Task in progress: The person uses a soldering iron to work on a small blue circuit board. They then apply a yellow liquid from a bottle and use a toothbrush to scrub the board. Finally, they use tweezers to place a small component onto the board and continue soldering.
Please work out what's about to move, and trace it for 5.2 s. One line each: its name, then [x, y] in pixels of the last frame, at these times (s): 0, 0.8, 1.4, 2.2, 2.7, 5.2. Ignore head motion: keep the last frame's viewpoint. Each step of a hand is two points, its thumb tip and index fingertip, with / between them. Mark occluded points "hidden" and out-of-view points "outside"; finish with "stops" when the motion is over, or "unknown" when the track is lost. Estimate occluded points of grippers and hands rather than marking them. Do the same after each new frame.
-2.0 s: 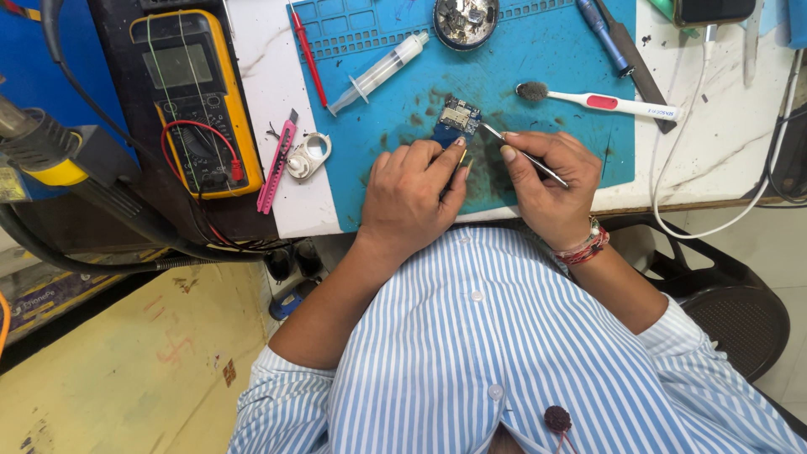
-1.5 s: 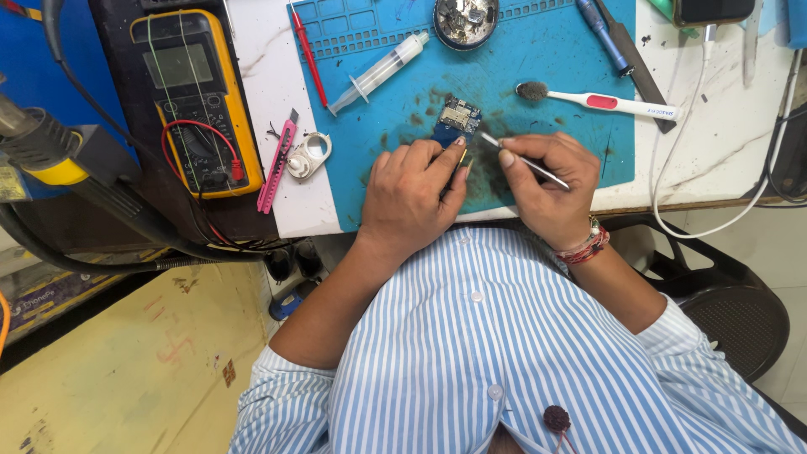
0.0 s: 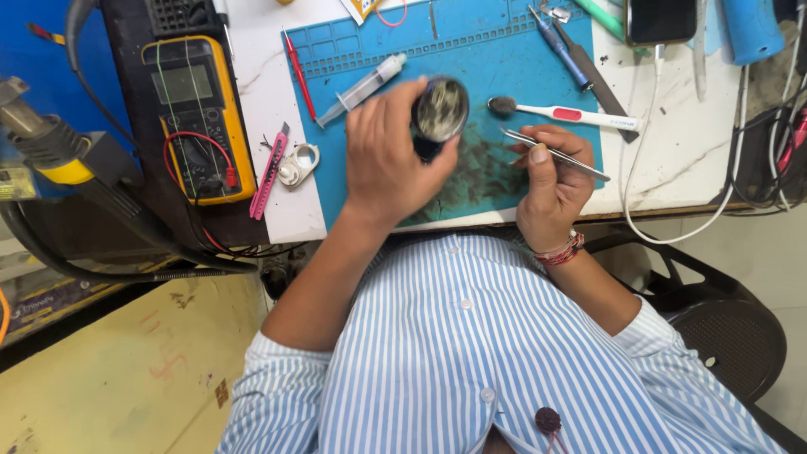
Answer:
metal tweezers: [555, 154] [508, 164] [482, 157] [486, 176] [491, 178] [417, 155]
round blue tin of solder paste: [440, 111] [432, 145] [441, 148] [431, 153] [433, 170] [423, 51]
left hand: [451, 135]/[420, 79] [443, 164]/[420, 135] [448, 169]/[429, 140] [455, 181]/[415, 134] [453, 194]/[421, 138] [430, 151]/[434, 137]
right hand: [537, 148]/[540, 136] [486, 161]/[491, 151] [464, 152]/[468, 145] [472, 155]/[465, 148] [479, 170]/[478, 159] [804, 102]/outside

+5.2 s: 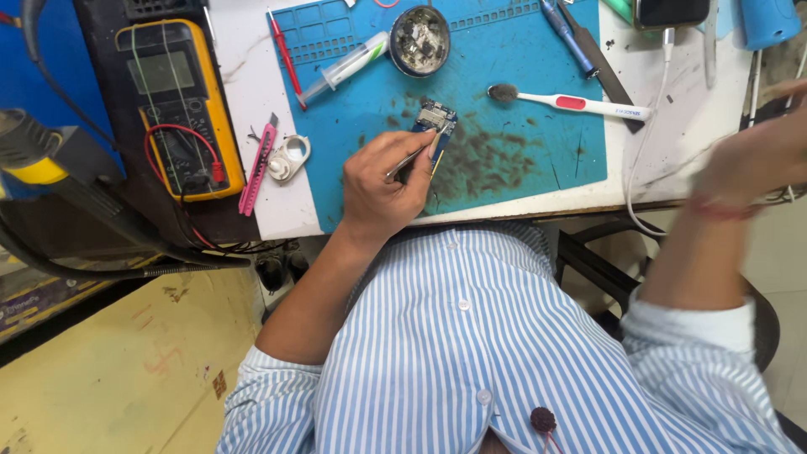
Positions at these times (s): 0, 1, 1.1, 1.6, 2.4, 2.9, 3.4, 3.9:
metal tweezers: [414, 154] [412, 155] [412, 156] [415, 157] [431, 178] [425, 174] stops
left hand: [427, 149]/[431, 134] [428, 151]/[429, 135] [428, 152]/[429, 136] [430, 153]/[431, 136] [441, 164]/[443, 147] [437, 161]/[439, 143] stops
right hand: outside [486, 192]/[497, 186] stops

